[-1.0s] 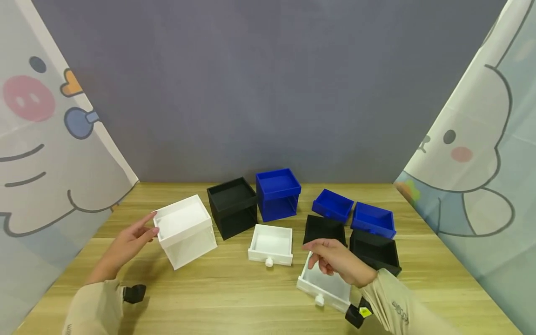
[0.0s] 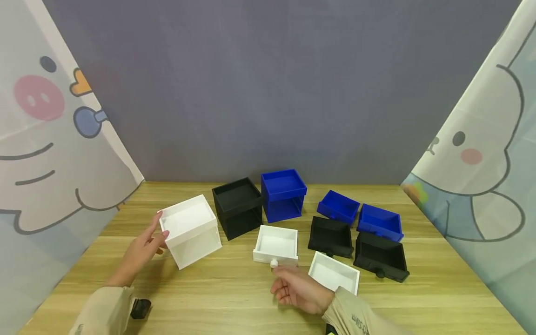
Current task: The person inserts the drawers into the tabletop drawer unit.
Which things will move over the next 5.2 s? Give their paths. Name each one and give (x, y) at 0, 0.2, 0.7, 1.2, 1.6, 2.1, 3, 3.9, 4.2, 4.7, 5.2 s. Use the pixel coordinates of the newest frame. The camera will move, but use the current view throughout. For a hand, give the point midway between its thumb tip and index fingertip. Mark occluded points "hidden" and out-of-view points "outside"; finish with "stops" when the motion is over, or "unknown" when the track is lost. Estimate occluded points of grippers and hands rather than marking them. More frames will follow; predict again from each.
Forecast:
white plastic drawer with knob: (276, 246) (276, 246) (276, 246) (276, 245) (280, 242) (274, 244) (242, 253) (209, 265) (208, 265) stops
right hand: (271, 279) (266, 284) (270, 273) (271, 266) (275, 258) (271, 261) (245, 273) (212, 286) (209, 285) stops

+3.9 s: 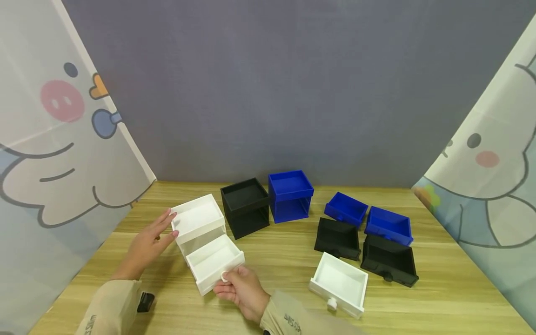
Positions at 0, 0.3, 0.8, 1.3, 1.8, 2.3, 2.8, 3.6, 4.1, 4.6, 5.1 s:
white plastic drawer with knob: (215, 262) (215, 262) (214, 261) (212, 259) (212, 257) (212, 257) (212, 259) (211, 255) (210, 255) stops
right hand: (218, 283) (216, 282) (215, 281) (213, 281) (215, 276) (215, 276) (214, 278) (213, 273) (210, 276) (210, 276) (208, 271)

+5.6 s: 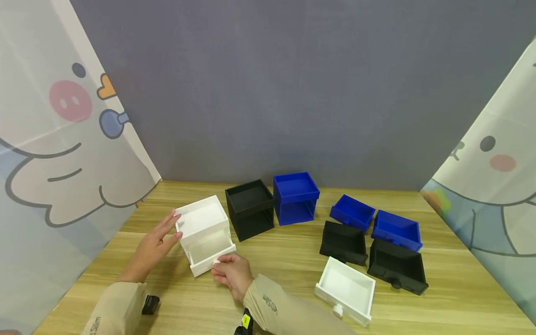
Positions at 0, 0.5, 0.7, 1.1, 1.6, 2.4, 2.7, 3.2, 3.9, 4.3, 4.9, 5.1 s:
white plastic drawer with knob: (346, 290) (346, 290) (346, 290) (346, 290) (346, 290) (346, 290) (346, 290) (346, 290) (346, 290) (345, 286) (341, 281) (339, 277)
right hand: (209, 269) (208, 266) (207, 265) (207, 263) (206, 262) (205, 260) (207, 262) (237, 274) (316, 318) outside (351, 319) (344, 312)

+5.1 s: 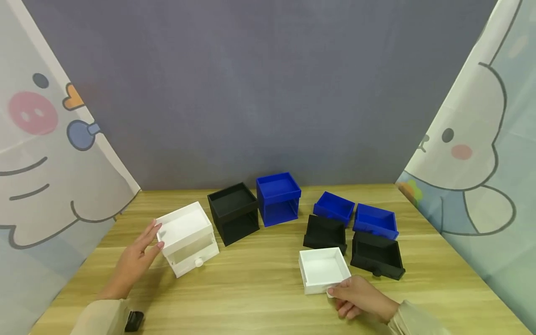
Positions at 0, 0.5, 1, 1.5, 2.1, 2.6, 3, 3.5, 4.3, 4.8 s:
white plastic drawer with knob: (324, 270) (320, 262) (312, 260) (300, 258) (261, 255) (234, 255) (217, 260) (203, 265) (197, 263) (194, 261)
right hand: (331, 305) (325, 294) (317, 287) (306, 283) (267, 279) (241, 280) (222, 283) (207, 287) (197, 289) (192, 287)

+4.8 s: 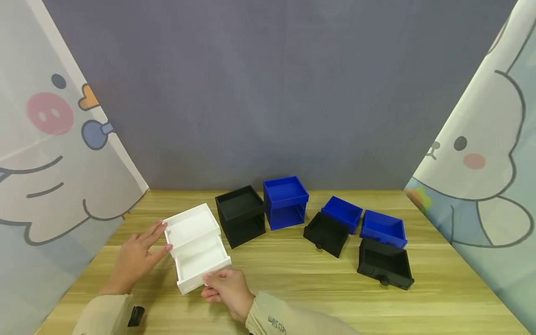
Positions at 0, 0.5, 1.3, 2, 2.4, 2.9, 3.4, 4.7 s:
white plastic drawer with knob: (202, 262) (205, 260) (206, 258) (203, 254) (203, 252) (203, 250) (202, 251) (214, 243)
left hand: (163, 239) (162, 238) (163, 239) (163, 239) (162, 238) (163, 237) (162, 239) (172, 219)
right hand: (198, 288) (201, 284) (202, 279) (197, 269) (197, 264) (195, 261) (194, 259) (251, 241)

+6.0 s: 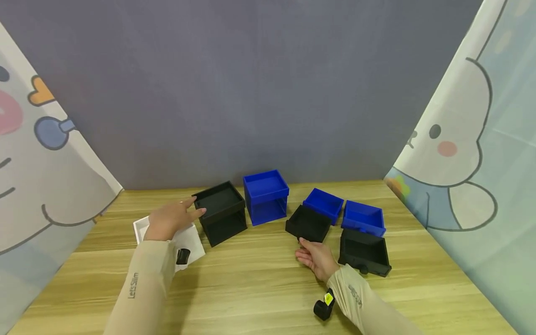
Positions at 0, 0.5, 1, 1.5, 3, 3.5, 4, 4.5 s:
black plastic drawer with knob: (308, 225) (308, 223) (308, 224) (303, 230) (244, 241) (237, 243) stops
right hand: (299, 246) (298, 242) (300, 242) (301, 247) (246, 265) (239, 266) (236, 264) (236, 261)

